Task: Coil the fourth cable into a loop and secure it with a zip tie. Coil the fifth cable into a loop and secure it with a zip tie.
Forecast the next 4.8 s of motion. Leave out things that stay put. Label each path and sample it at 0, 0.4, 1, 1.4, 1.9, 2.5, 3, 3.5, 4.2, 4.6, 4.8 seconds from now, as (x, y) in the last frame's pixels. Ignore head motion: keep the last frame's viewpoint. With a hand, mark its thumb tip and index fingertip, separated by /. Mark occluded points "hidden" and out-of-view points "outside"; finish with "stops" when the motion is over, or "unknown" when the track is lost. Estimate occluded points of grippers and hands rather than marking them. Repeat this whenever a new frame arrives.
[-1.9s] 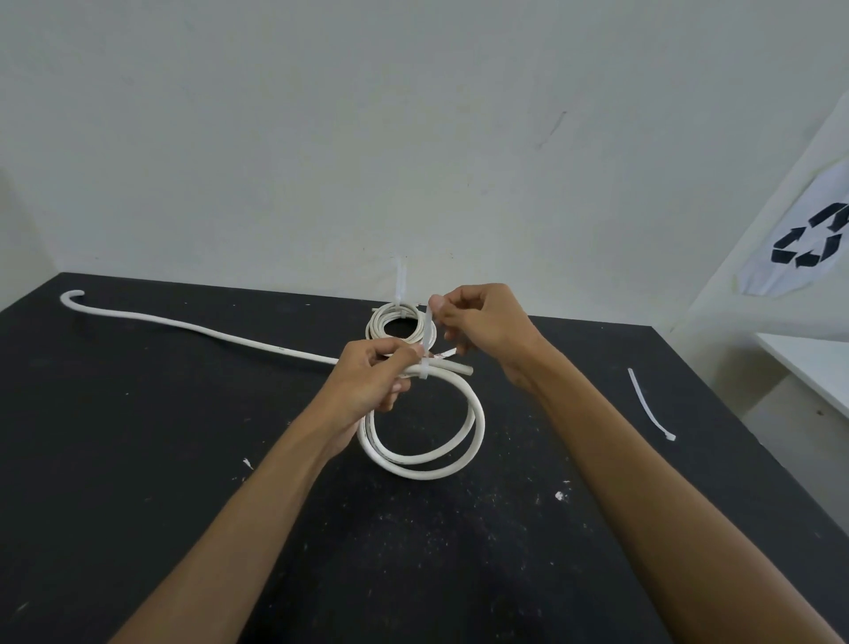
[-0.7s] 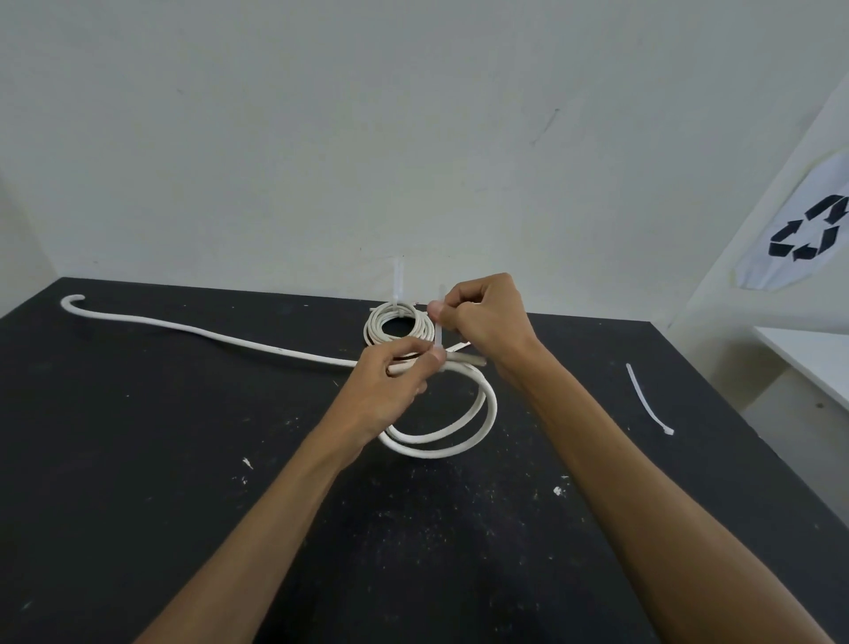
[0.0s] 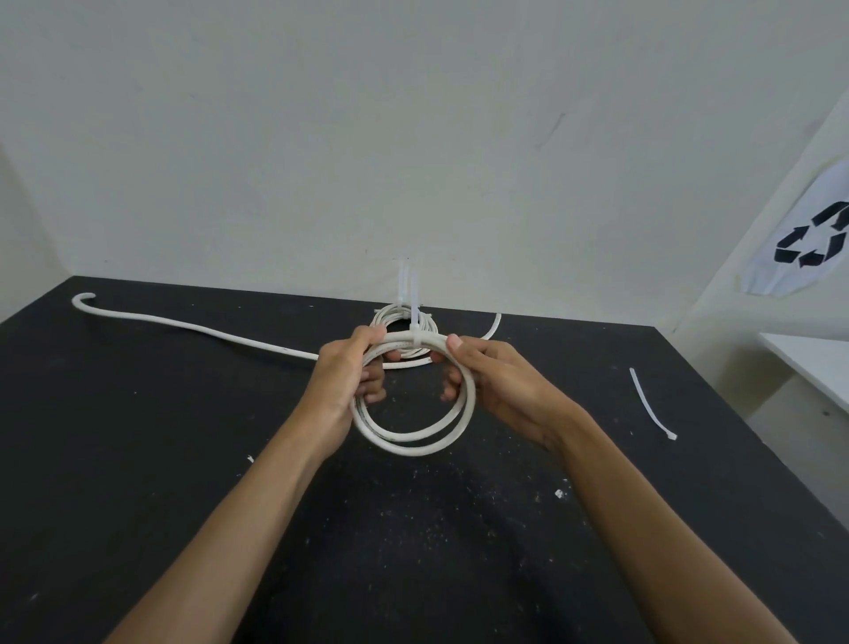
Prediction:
white cable coil: (414, 394) (395, 389) (368, 335) (324, 313) (297, 333) (315, 340) stops
thick white cable: (276, 349) (276, 349) (276, 349) (287, 373) (278, 384) (293, 368) (272, 352) (299, 399) (390, 416) (361, 430) (363, 429)
white zip tie: (415, 316) (388, 314) (375, 281) (341, 273) (322, 305) (330, 306) stops
left hand: (380, 331)/(398, 361) (354, 324)/(382, 349) (301, 370)/(301, 336) (275, 379)/(286, 369) (276, 390)/(278, 386) (298, 370)/(292, 379) (393, 300)/(361, 331) (371, 306)/(361, 345) (406, 324)/(409, 356) (417, 340)/(409, 374) (424, 335)/(413, 369)
right hand: (449, 338)/(431, 362) (439, 377)/(431, 379) (416, 336)/(410, 343) (373, 314)/(370, 325) (344, 332)/(359, 336) (438, 388)/(435, 396) (495, 338)/(494, 355) (508, 345)/(499, 377) (533, 326)/(529, 343) (500, 333)/(496, 335) (500, 330)/(499, 344)

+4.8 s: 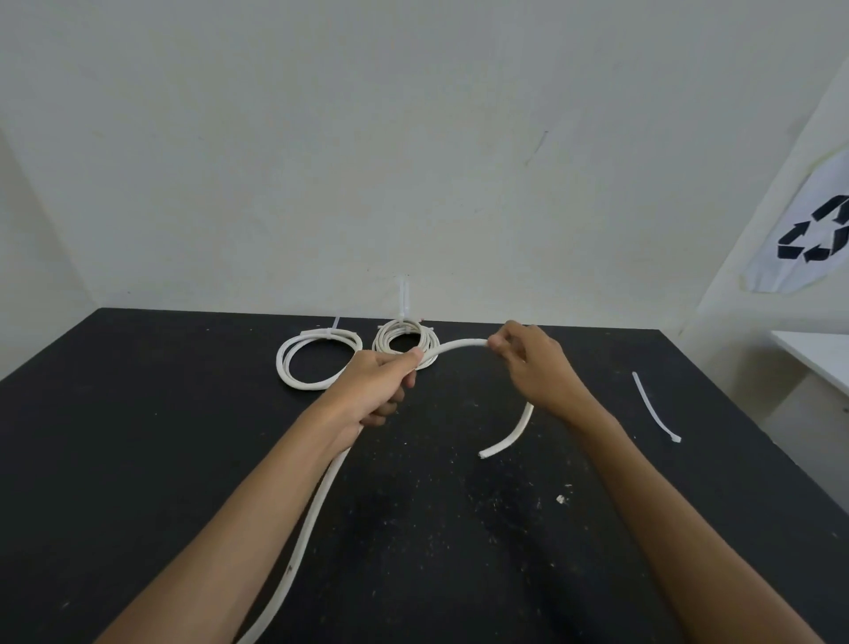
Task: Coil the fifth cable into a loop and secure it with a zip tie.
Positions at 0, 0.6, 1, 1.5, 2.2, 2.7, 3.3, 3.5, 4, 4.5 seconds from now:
thick white cable: (353, 438) (379, 430) (366, 392) (394, 372) (449, 363) (468, 386) (460, 375) (453, 373) (455, 399) (442, 403)
left hand: (418, 348)/(409, 381) (421, 319)/(415, 345) (369, 269)/(386, 290) (321, 290)/(335, 292) (365, 357)/(363, 339) (381, 324)/(398, 303) (397, 346)/(427, 330) (394, 339)/(424, 327) (405, 346)/(436, 340) (415, 338)/(437, 345)
right hand: (493, 340)/(493, 354) (474, 317)/(461, 350) (468, 340)/(461, 348) (441, 387)/(427, 403) (523, 331)/(551, 331) (558, 340)/(541, 325) (522, 353)/(509, 365) (512, 360)/(511, 370) (510, 332)/(490, 321) (479, 345)/(453, 355)

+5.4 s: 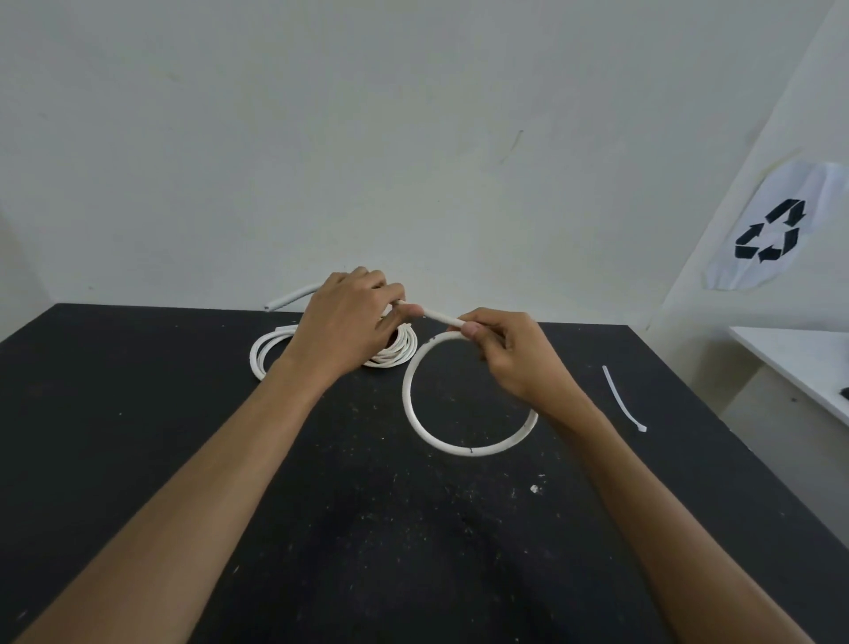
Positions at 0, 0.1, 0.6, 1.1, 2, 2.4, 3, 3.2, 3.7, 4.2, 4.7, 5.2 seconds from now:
thick white cable: (462, 382) (458, 379) (453, 377) (453, 384) (445, 380) (442, 375) (431, 367) (432, 368) (422, 360) (424, 383) (457, 326) (423, 335)
left hand: (419, 303)/(389, 311) (417, 300)/(381, 313) (421, 309)/(373, 348) (422, 317)/(412, 367) (404, 323)/(407, 358) (396, 306)/(407, 351) (382, 304)/(383, 340) (367, 318)/(399, 345) (354, 325)/(373, 337) (383, 303)/(398, 332) (391, 286)/(415, 314) (357, 289)/(372, 309)
right hand: (468, 324)/(453, 336) (466, 320)/(455, 337) (470, 312)/(463, 336) (475, 312)/(472, 346) (498, 316)/(482, 345) (501, 324)/(475, 341) (492, 317)/(468, 334) (501, 327)/(480, 339) (477, 349)/(475, 336) (459, 318)/(484, 337) (514, 319)/(498, 340) (480, 362)/(465, 344)

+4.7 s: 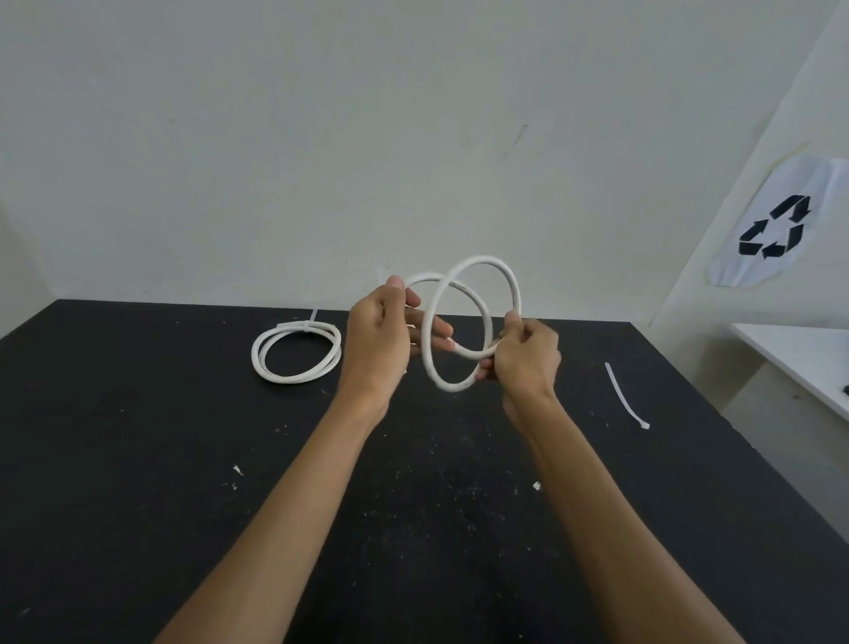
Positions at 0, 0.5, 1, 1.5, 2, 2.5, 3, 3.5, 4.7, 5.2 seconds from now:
thick white cable: (460, 323) (427, 331) (418, 330) (411, 330) (423, 320) (422, 333) (443, 326) (433, 339) (434, 373) (425, 368)
left hand: (395, 282)/(419, 310) (360, 285)/(375, 305) (366, 268)/(392, 288) (378, 273)/(405, 300) (363, 280)/(400, 291) (399, 315)/(406, 327) (409, 330)/(416, 325) (405, 331)/(418, 334) (386, 332)/(390, 359) (380, 326)/(381, 353)
right hand: (518, 315)/(502, 337) (484, 358)/(469, 340) (422, 390)/(445, 391) (404, 354)/(412, 382) (397, 363)/(406, 383) (443, 338)/(442, 370) (427, 344)/(428, 373) (418, 363)/(406, 370) (425, 423)/(432, 433) (441, 413)/(430, 384)

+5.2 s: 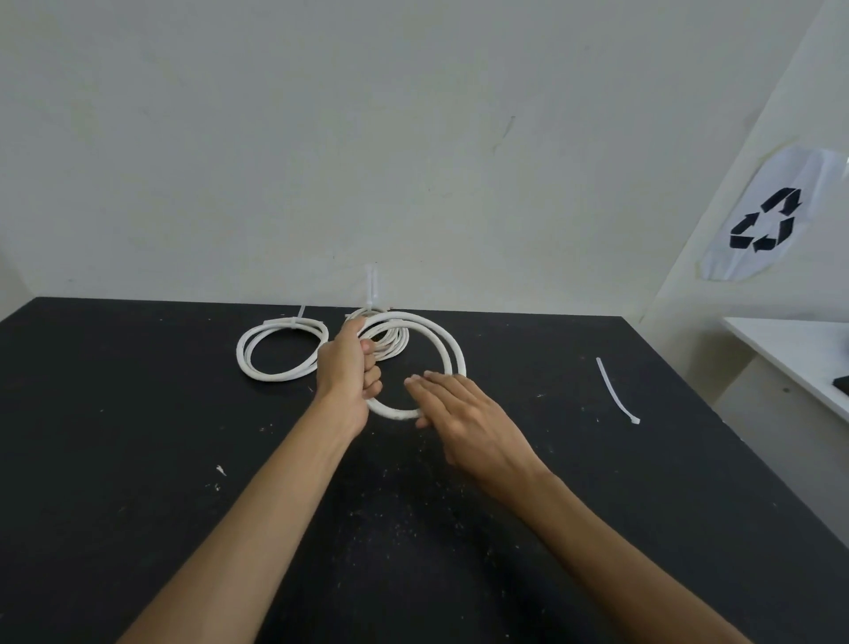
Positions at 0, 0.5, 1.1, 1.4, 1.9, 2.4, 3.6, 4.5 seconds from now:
thick white cable: (411, 365) (406, 374) (433, 374) (431, 366) (432, 352) (432, 388) (441, 367) (422, 359)
left hand: (365, 322)/(366, 350) (374, 316)/(362, 344) (404, 310)/(387, 340) (397, 301)/(384, 333) (393, 307)/(386, 337) (409, 310)/(419, 360) (414, 315)/(404, 356) (366, 343)/(372, 374)
right hand: (428, 411)/(416, 381) (444, 413)/(429, 393) (469, 315)/(462, 334) (464, 312)/(452, 329) (474, 315)/(468, 325) (454, 328)/(438, 330) (476, 328)/(446, 338) (470, 331)/(449, 346)

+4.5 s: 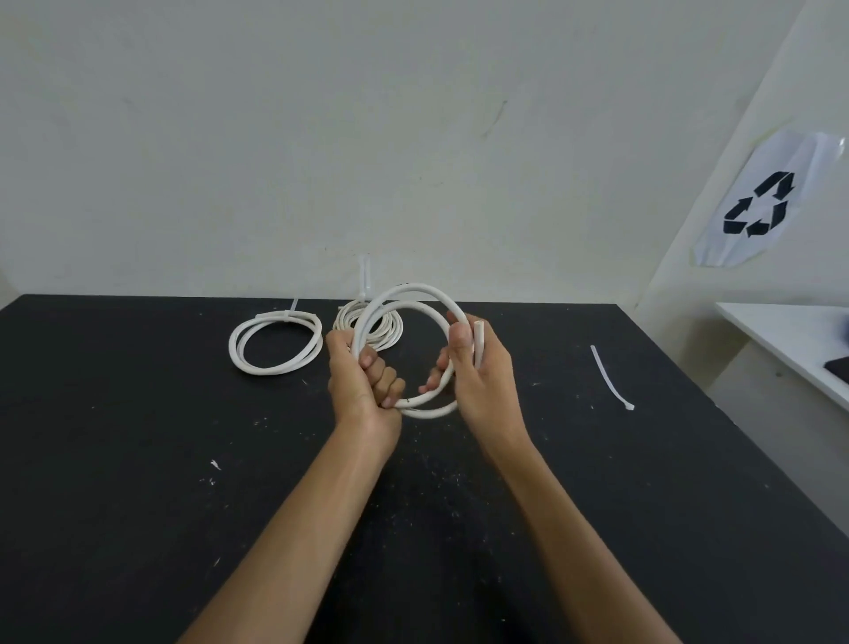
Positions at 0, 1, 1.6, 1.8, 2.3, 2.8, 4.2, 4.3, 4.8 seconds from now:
thick white cable: (415, 349) (420, 349) (419, 372) (420, 372) (434, 381) (473, 396) (490, 406) (478, 400) (434, 406)
white zip tie: (609, 381) (609, 381) (609, 381) (609, 381) (609, 381) (609, 381) (552, 357) (541, 371) (450, 385)
left hand: (358, 334)/(365, 365) (369, 308)/(377, 331) (383, 328)/(382, 352) (383, 330)/(384, 354) (380, 331)/(427, 298) (462, 332)/(457, 348) (475, 359)/(474, 369) (462, 355)/(459, 365) (421, 354)/(423, 373)
right hand: (463, 320)/(442, 336) (484, 355)/(472, 348) (478, 353)/(452, 360) (459, 354)/(452, 364) (474, 352)/(464, 353) (513, 369)/(495, 370) (575, 373)/(571, 373) (560, 378)/(557, 378) (472, 396)/(472, 402)

